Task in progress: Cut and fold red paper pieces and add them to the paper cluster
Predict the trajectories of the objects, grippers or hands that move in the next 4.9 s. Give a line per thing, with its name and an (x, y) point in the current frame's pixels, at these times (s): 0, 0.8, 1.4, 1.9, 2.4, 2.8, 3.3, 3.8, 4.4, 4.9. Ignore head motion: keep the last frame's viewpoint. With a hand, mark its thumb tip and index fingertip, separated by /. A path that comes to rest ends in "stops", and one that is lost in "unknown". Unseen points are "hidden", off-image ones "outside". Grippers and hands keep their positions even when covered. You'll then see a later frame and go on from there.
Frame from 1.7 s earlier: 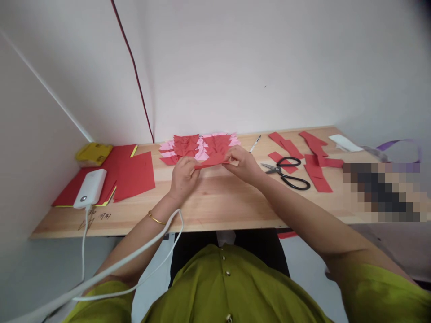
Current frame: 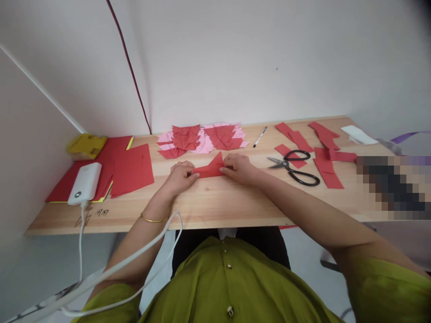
black-handled scissors: (292, 167) (292, 167) (292, 167) (290, 164) (288, 160) (266, 166) (250, 165) (241, 159) (235, 168) (235, 170)
left hand: (199, 174)/(191, 180) (198, 174)/(191, 179) (198, 175)/(201, 172) (193, 174)/(201, 173) (205, 164)/(207, 161) (211, 169)/(212, 165) (214, 169)/(214, 162) (216, 169)/(218, 162) stops

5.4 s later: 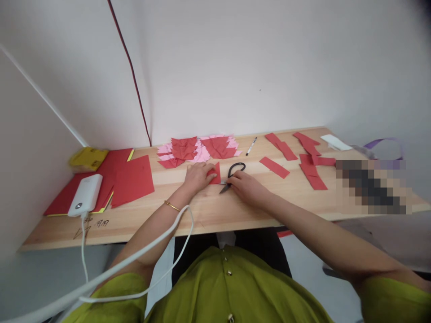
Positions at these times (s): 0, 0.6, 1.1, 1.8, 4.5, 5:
black-handled scissors: (234, 179) (233, 177) (234, 178) (233, 179) hidden (242, 184)
left hand: (215, 175)/(214, 170) (211, 172)/(215, 169) (209, 180)/(214, 175) (209, 180)/(214, 176) (207, 185)/(210, 180) (205, 183)/(209, 180)

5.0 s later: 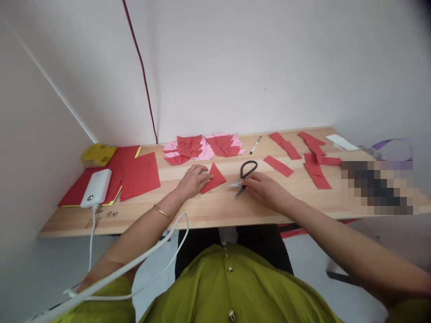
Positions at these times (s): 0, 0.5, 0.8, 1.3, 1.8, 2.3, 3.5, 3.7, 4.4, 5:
black-handled scissors: (246, 179) (259, 179) (259, 179) (259, 179) (259, 179) (259, 180) (238, 142) (236, 143) (239, 145) (240, 143)
folded red paper triangle: (215, 179) (213, 179) (216, 178) (218, 178) (216, 179) (213, 177) (204, 149) (206, 149) (207, 151) (202, 155)
red paper offcut: hidden (220, 176) (225, 173) (291, 151) hidden hidden hidden hidden hidden hidden
rectangular red paper strip: (278, 166) (278, 166) (278, 166) (278, 166) (282, 160) (286, 155) stops
left hand: (209, 180)/(213, 177) (210, 181)/(214, 173) (214, 190)/(214, 168) (213, 187)/(213, 174) (210, 181)/(212, 172) (204, 182)/(207, 179) (209, 154)/(203, 155) (211, 151)/(203, 155) (215, 155)/(212, 156) (216, 157)/(214, 159)
right hand: (246, 188)/(240, 188) (219, 177)/(215, 168) (227, 166)/(225, 167) (293, 151)/(294, 146) unknown

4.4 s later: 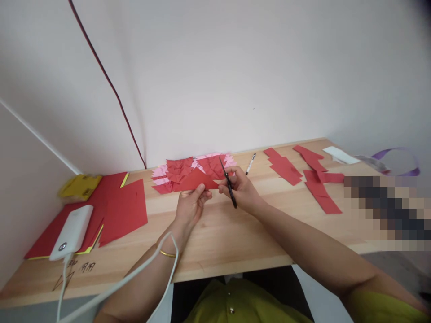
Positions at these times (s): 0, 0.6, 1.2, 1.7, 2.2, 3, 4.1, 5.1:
black-handled scissors: (230, 185) (232, 182) (230, 190) (225, 193) (224, 194) (218, 206) (223, 211) (271, 173)
folded red paper triangle: (197, 181) (192, 186) (222, 216) (217, 205) (215, 208) (204, 212) (204, 214) (200, 195)
left hand: (206, 186)/(204, 185) (208, 188)/(206, 189) (216, 194)/(215, 194) (211, 190)/(208, 191) (206, 187)/(206, 185) (201, 189)/(198, 192) (203, 191)/(200, 194) (188, 182)/(185, 184)
right hand: (218, 190)/(225, 173) (221, 183)/(227, 173) (221, 194)/(222, 180) (219, 198)/(220, 184) (217, 199)/(219, 185) (214, 207)/(212, 208) (212, 207)/(216, 211) (270, 176)/(269, 174)

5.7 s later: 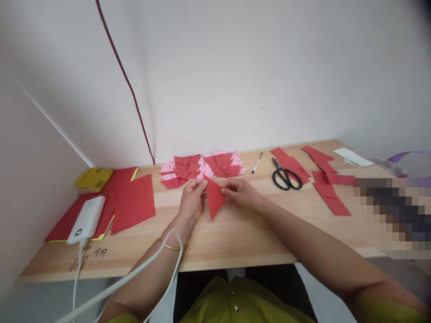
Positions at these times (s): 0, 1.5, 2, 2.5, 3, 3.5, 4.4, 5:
folded red paper triangle: (215, 197) (219, 186) (220, 184) (221, 185) (221, 185) (223, 187) (226, 191) (225, 197)
left hand: (210, 182)/(208, 184) (217, 191)/(219, 188) (218, 189)/(216, 183) (217, 188)/(217, 185) (217, 188)/(217, 186) (218, 189)/(219, 187) (219, 191)/(217, 196) (221, 193)/(222, 191)
right hand: (221, 189)/(222, 192) (226, 191)/(221, 181) (226, 185)/(221, 186) (226, 185)/(223, 188) (226, 186)/(224, 188) (225, 188)/(223, 188) (231, 182)/(231, 192) (226, 191)/(227, 196)

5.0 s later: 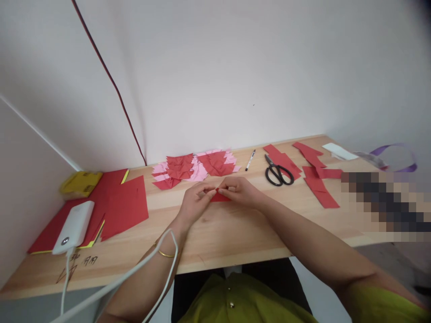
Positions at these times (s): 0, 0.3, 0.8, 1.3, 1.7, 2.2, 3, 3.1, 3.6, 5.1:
folded red paper triangle: (219, 196) (217, 200) (205, 189) (216, 199) (200, 187) (213, 190) (228, 182) (223, 188) (212, 186) (210, 187)
left hand: (214, 192)/(216, 190) (213, 191)/(214, 197) (199, 181)/(200, 186) (215, 192)/(216, 196) (196, 182)/(196, 186) (209, 186)/(210, 188) (211, 190)/(210, 181) (216, 193)/(215, 180) (210, 187)/(209, 188) (203, 181)/(202, 185)
right hand: (220, 190)/(222, 195) (218, 194)/(223, 199) (222, 184)/(221, 183) (220, 193)/(220, 195) (235, 178)/(236, 180) (220, 186)/(221, 189) (230, 171)/(232, 175) (223, 178)/(226, 183) (221, 186)/(220, 184) (220, 186)/(222, 190)

